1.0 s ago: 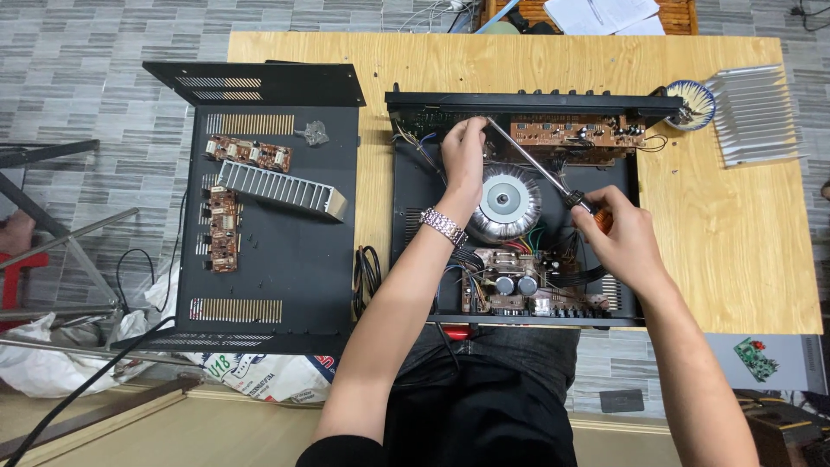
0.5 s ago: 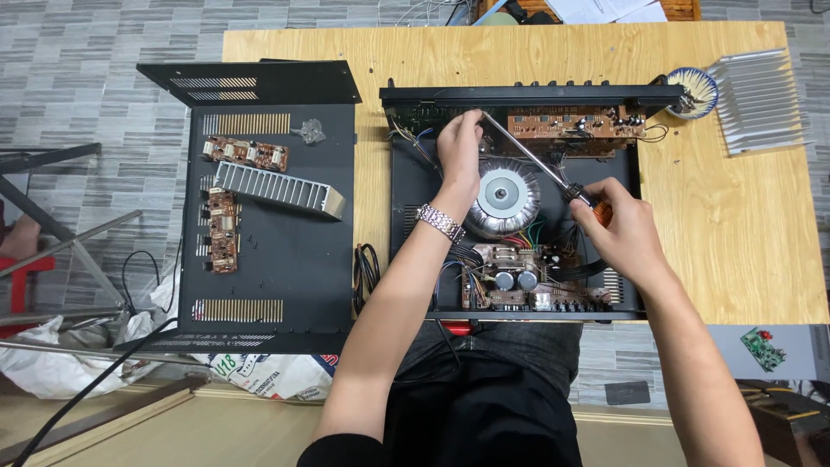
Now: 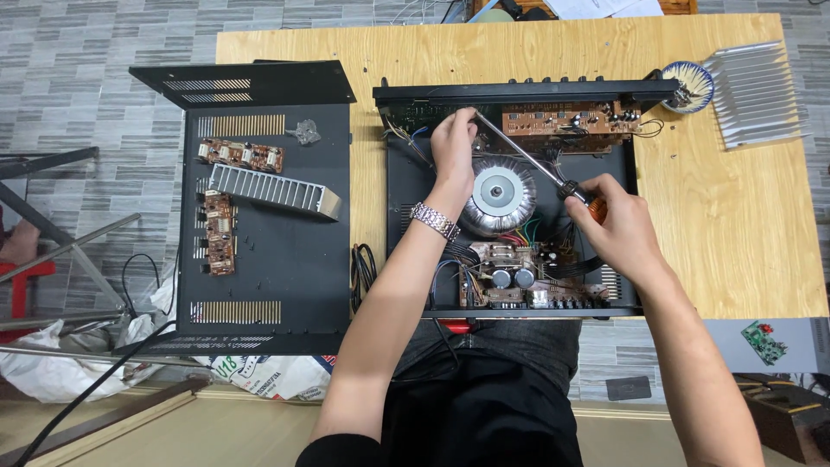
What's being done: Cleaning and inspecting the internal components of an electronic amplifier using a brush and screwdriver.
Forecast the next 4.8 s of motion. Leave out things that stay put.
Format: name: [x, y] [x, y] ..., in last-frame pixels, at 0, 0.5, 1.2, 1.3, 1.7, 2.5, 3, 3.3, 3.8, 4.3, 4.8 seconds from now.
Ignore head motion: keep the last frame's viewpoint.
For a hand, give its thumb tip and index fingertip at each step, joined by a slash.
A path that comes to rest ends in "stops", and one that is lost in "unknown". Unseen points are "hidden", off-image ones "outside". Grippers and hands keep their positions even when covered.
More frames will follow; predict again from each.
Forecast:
long screwdriver with orange and black handle: [560, 183] [559, 183] [532, 193] [506, 201] [396, 208] [376, 195] [377, 194] [377, 192] [382, 193] [393, 193] [396, 191]
left hand: [474, 108]/[474, 113] [477, 106]/[477, 111] [455, 110]/[459, 117] [455, 110]/[458, 116] [456, 109]/[459, 117] [455, 109]/[458, 118] [455, 108]/[457, 118] [456, 107]/[458, 117] [458, 108]/[459, 116] [486, 145]/[467, 133] [474, 358]/[485, 341]
right hand: [570, 202]/[580, 193] [565, 204]/[580, 189] [550, 306]/[540, 226] [516, 324]/[507, 237] [380, 288]/[393, 233] [345, 266]/[378, 221] [345, 268]/[377, 224] [344, 268]/[378, 223] [350, 271]/[380, 223] [357, 271]/[379, 221] [363, 273]/[381, 218]

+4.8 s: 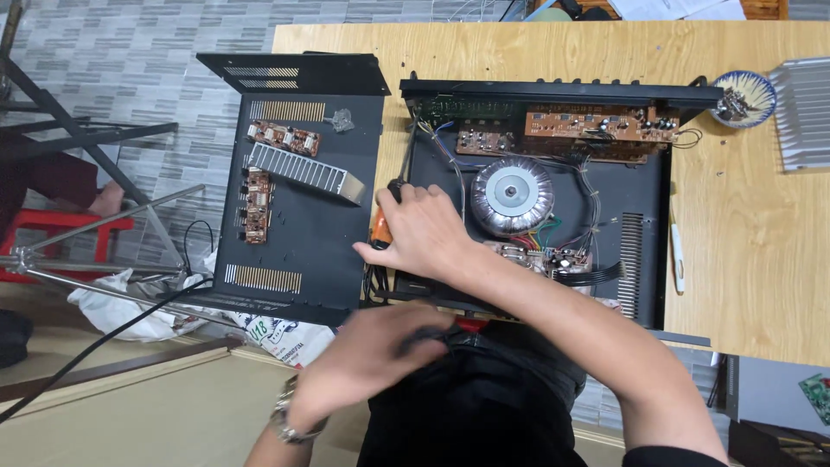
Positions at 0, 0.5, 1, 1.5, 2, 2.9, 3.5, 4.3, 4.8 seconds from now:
left hand: [439, 340]/[456, 328] [392, 249]/[387, 242] [386, 252]/[370, 245] [386, 244]/[368, 225] [405, 249]/[378, 226] [395, 244]/[376, 233] [405, 251]/[383, 228] [385, 244]/[376, 232] [383, 244]/[381, 227]
right hand: [360, 251]/[385, 203] [384, 263]/[386, 211] [384, 254]/[389, 202] [390, 207]/[395, 195] [385, 192]/[381, 206] [388, 200]/[391, 206] [398, 200]/[400, 202] [390, 199]/[389, 197] [388, 199]/[392, 201]

